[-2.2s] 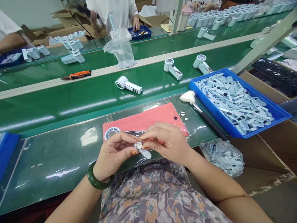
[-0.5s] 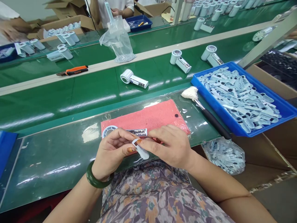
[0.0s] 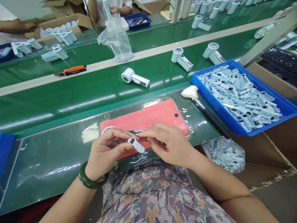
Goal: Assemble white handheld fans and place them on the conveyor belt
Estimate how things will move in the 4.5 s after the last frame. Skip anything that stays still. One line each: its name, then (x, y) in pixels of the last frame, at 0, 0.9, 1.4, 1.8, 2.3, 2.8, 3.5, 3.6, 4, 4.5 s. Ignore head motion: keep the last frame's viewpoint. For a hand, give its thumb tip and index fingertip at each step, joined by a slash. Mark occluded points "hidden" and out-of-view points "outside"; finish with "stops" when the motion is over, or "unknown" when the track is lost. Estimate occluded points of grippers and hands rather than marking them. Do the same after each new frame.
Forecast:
white oblong plastic cover: (136, 145) (137, 141) (137, 140) (137, 137) (137, 138) (136, 137) (142, 142) (142, 142) (147, 138) (155, 148)
left hand: (132, 145)/(130, 139) (136, 142)/(132, 137) (137, 142)/(133, 137) (138, 142)/(134, 140) (136, 144)/(135, 142) (137, 142)/(134, 140) (139, 143)/(134, 134) (139, 142)/(135, 129) (147, 135)/(144, 128) (157, 152)/(153, 147)
right hand: (153, 137)/(139, 138) (151, 138)/(136, 138) (151, 138)/(136, 137) (152, 138)/(139, 134) (153, 142)/(138, 140) (154, 142)/(138, 138) (163, 137)/(149, 135) (163, 138)/(150, 138) (155, 142)/(147, 142) (161, 127)/(155, 126)

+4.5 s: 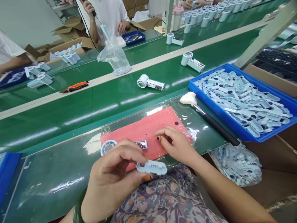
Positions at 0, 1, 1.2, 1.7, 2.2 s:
white oblong plastic cover: (152, 167) (149, 149) (150, 146) (149, 147) (133, 142)
left hand: (155, 171)/(149, 167) (150, 147)/(145, 150) (147, 150)/(148, 144) (150, 145)/(146, 148) (135, 146)/(133, 141)
right hand: (162, 138)/(155, 137) (158, 150)/(145, 145) (160, 148)/(148, 145) (160, 149)/(147, 146) (157, 144)/(152, 134)

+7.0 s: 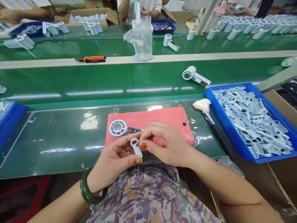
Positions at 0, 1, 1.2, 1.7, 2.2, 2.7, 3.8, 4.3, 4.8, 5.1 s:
small black round sticker: (138, 144) (135, 145) (131, 143) (131, 145) (132, 144) (132, 144) (131, 146) (132, 145) (132, 147) (135, 144)
left hand: (144, 159)/(143, 136) (138, 157)/(140, 135) (139, 157)/(140, 133) (139, 159)/(141, 135) (141, 155)/(142, 134) (133, 146)/(137, 139) (125, 140)/(136, 136) (127, 148)/(129, 146) (127, 145)/(126, 147) (123, 146)/(124, 149)
right hand: (142, 141)/(143, 147) (135, 141)/(143, 145) (132, 143)/(132, 140) (138, 147)/(132, 144) (144, 148)/(135, 141) (137, 156)/(135, 148) (143, 150)/(136, 146) (143, 149)/(138, 146) (143, 152)/(138, 147) (147, 151)/(141, 145)

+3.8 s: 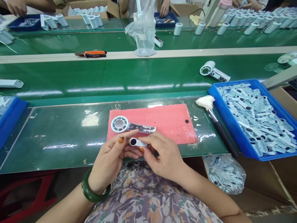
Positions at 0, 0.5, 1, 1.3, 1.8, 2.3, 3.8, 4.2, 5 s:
white oblong plastic cover: (138, 142) (137, 141) (139, 144) (144, 142) (143, 145) (143, 143) (143, 156) stops
small black round sticker: (133, 142) (134, 141) (134, 142) (138, 140) (137, 144) (137, 142) (144, 150) (143, 148) (145, 149)
left hand: (128, 136)/(139, 132) (130, 143)/(131, 142) (130, 140)/(129, 143) (125, 141)/(127, 144) (132, 149)/(134, 147) (138, 148)/(137, 133) (145, 154)/(150, 156) (143, 151)/(154, 152) (148, 154)/(148, 158)
right hand: (146, 146)/(138, 142) (146, 145)/(141, 141) (145, 148)/(141, 143) (150, 146)/(143, 141) (148, 149)/(141, 145) (147, 149)/(142, 145) (154, 141)/(150, 145) (156, 138)/(158, 142) (150, 142)/(147, 146)

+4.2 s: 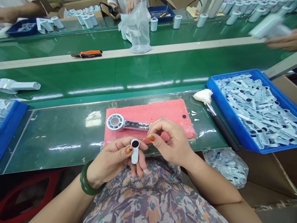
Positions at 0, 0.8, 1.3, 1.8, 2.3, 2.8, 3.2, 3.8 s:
white handheld fan body: (127, 124) (127, 124) (127, 124) (127, 124) (127, 124) (127, 124) (126, 124) (127, 136)
white oblong plastic cover: (135, 151) (138, 151) (139, 149) (138, 148) (135, 144) (129, 124) (127, 123) (129, 134)
small black round sticker: (135, 144) (139, 146) (139, 145) (136, 142) (130, 147) (128, 125) (125, 123) hidden
left hand: (135, 147)/(147, 147) (140, 150)/(142, 154) (138, 148)/(144, 151) (135, 147)/(145, 146) (137, 150)/(134, 143) (118, 139)/(106, 120) (125, 126)/(130, 123) (124, 138)/(131, 132)
right hand: (149, 134)/(151, 138) (143, 138)/(141, 143) (151, 133)/(147, 136) (148, 133)/(152, 135) (142, 145)/(139, 141) (137, 126)/(132, 125) (133, 126)/(129, 125) (137, 139)/(127, 130)

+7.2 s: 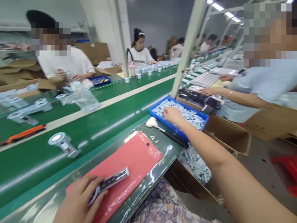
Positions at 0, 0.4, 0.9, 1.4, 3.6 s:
white handheld fan body: (106, 184) (102, 188) (102, 189) (112, 197) (53, 151)
white oblong plastic cover: hidden (117, 173) (116, 179) (120, 189) (58, 152)
left hand: (103, 189)/(104, 180) (106, 192)/(104, 178) (103, 185)/(108, 183) (107, 202)/(111, 191) outside
right hand: (163, 113)/(163, 113) (117, 169)/(101, 167) (114, 180)/(110, 181) (119, 194)/(108, 188) unknown

